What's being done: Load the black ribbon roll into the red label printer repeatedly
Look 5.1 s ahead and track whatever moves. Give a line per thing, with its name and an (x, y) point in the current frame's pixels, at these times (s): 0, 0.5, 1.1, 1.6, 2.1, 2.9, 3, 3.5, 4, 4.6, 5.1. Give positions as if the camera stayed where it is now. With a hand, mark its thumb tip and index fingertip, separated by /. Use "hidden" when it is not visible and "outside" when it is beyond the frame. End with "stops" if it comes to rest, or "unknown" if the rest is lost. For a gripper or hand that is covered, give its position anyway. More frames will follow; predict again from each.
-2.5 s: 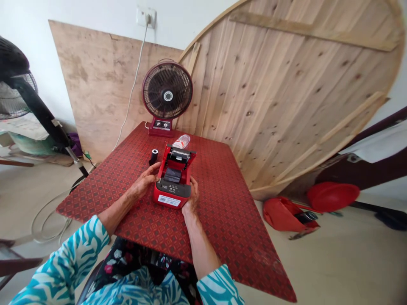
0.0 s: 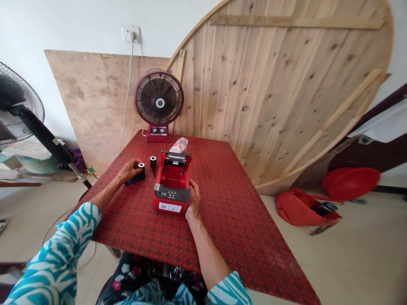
black ribbon roll: (153, 163) (154, 162) (163, 173) (173, 179) stops
left hand: (146, 170)/(143, 166) (151, 163)/(153, 162) (162, 177)/(167, 167) (173, 181)/(177, 178) (174, 188)/(177, 187) (177, 199)/(175, 200) (177, 201)/(175, 203) (168, 205)/(179, 203) (166, 206)/(178, 204) (159, 177)/(158, 168) (162, 182)/(160, 169)
right hand: (190, 186)/(188, 180) (191, 186)/(188, 180) (190, 185)/(187, 179) (190, 185)/(187, 178) (190, 185)/(187, 179) (190, 185)/(187, 179) (191, 185)/(187, 179) (189, 179)/(188, 175) (199, 161)/(189, 165) (188, 180)/(188, 174) (188, 181)/(190, 173)

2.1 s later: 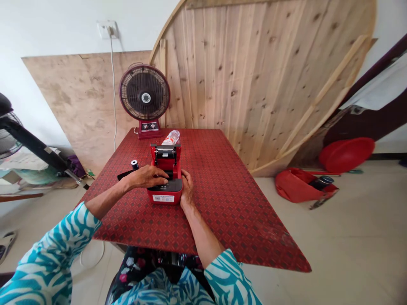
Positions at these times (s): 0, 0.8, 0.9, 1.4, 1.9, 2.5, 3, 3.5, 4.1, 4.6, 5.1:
left hand: (165, 181)/(169, 179) (167, 190)/(167, 192) (167, 192)/(167, 194) (160, 197)/(170, 194) (158, 199)/(170, 195) (150, 172)/(149, 164) (154, 177)/(152, 165) (151, 183)/(150, 169) stops
right hand: (182, 176)/(179, 171) (182, 176)/(179, 170) (183, 176)/(179, 170) (180, 171)/(180, 167) (188, 152)/(179, 157) (179, 171)/(179, 166) (179, 173)/(181, 164) (183, 175)/(181, 170) stops

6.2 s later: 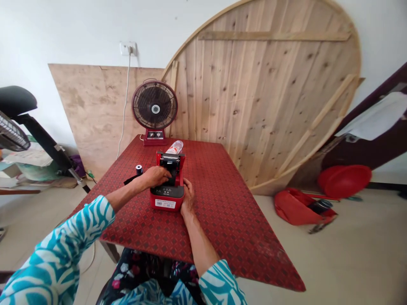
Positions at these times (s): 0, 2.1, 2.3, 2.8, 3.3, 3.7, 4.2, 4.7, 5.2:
black ribbon roll: (139, 170) (139, 170) (139, 170) (144, 171) (148, 169) (170, 178) stops
black ribbon roll: (169, 178) (147, 163) stops
left hand: (168, 182)/(171, 180) (148, 165)/(147, 158) (140, 164)/(142, 159) (144, 173)/(143, 170) (147, 170)/(149, 165) (169, 181)/(172, 177) (168, 181)/(172, 181) (169, 182)/(171, 184) (167, 197)/(172, 199)

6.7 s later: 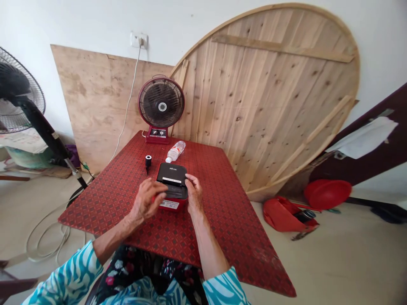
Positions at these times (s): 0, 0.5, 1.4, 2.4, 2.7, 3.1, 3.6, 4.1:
left hand: (163, 193)/(167, 187) (164, 177)/(161, 166) (157, 178)/(155, 172) (159, 182)/(160, 172) (158, 181)/(158, 172) (166, 180)/(170, 180) (168, 176)/(173, 172) (167, 175)/(172, 172)

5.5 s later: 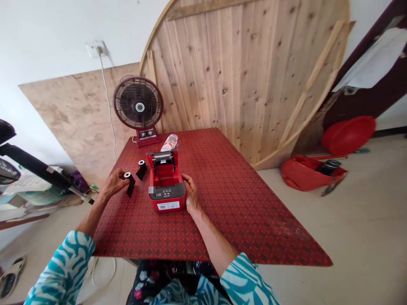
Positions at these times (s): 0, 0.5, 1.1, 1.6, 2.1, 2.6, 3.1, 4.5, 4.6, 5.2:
black ribbon roll: (142, 167) (142, 167) (136, 163) (167, 176) (167, 178) stops
left hand: (130, 179)/(128, 176) (132, 167)/(133, 163) (138, 165)/(137, 162) (166, 181)/(168, 174) (166, 181)/(171, 177) (170, 187)/(171, 187) (168, 186)/(168, 190) (163, 186)/(167, 191) (164, 186)/(167, 190) (176, 187)/(183, 185)

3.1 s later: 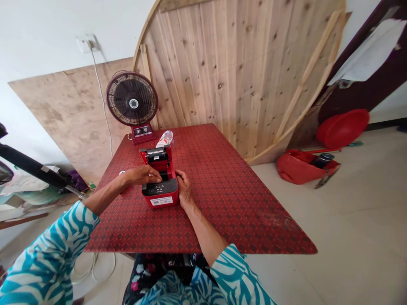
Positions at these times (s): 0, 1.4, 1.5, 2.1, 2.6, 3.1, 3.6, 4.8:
black ribbon roll: (163, 176) (161, 178) (162, 178) (162, 177) (162, 176) (160, 173) (140, 157) (159, 179)
left hand: (161, 182)/(161, 186) (157, 183)/(161, 187) (157, 183)/(161, 186) (170, 183)/(176, 180) (161, 179)/(165, 172) (160, 176)/(163, 171) (140, 158)/(148, 151) (162, 176)/(166, 176)

